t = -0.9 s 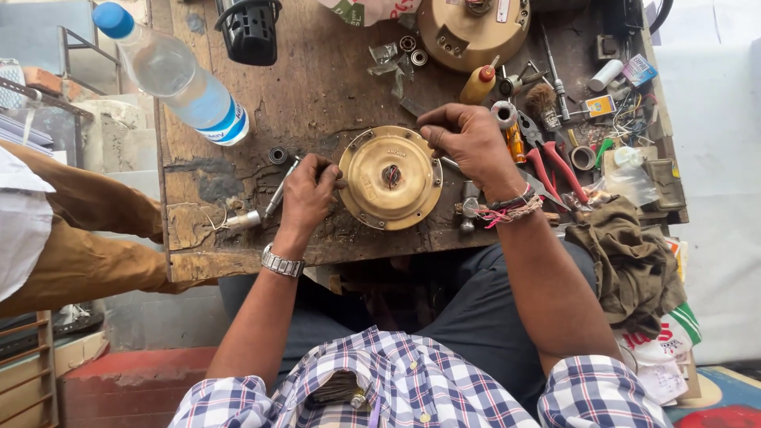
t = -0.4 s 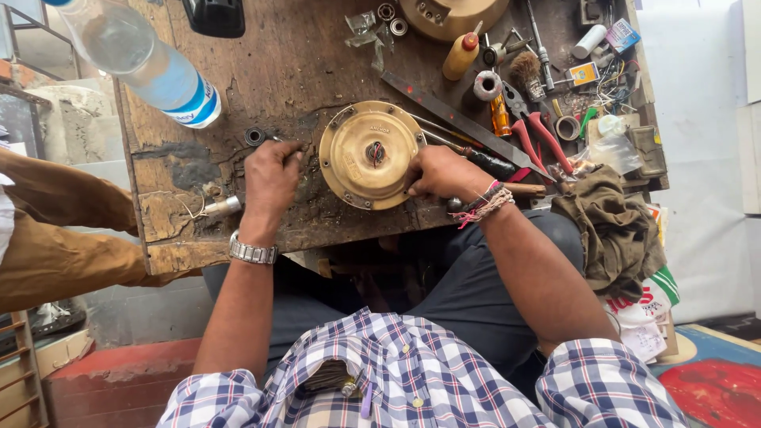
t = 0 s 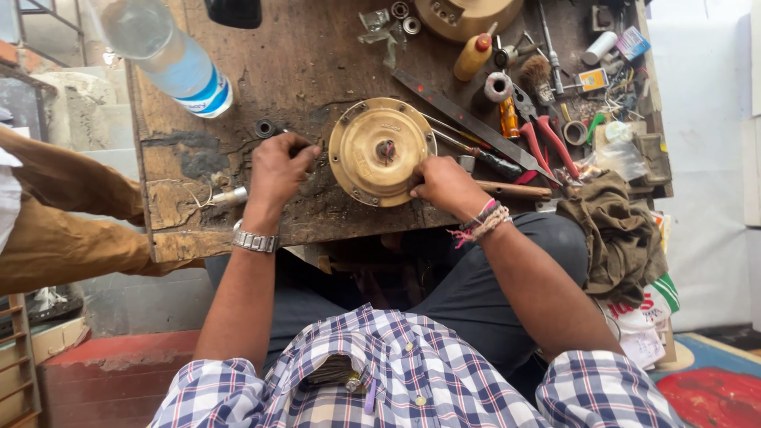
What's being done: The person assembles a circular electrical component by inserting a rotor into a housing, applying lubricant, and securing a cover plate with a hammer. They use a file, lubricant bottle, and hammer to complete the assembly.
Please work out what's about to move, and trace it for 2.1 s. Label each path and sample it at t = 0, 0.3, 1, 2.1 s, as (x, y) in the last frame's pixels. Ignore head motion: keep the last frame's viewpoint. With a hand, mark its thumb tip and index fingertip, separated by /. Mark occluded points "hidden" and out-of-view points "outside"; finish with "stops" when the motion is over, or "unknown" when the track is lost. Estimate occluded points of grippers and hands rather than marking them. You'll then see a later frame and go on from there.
left hand: (316, 150)/(311, 152) (338, 156)/(333, 160) (309, 158)/(307, 161) (338, 163)/(333, 155)
right hand: (411, 194)/(415, 183) (412, 192)/(421, 174) (441, 162)/(452, 141) (532, 125)/(548, 113)

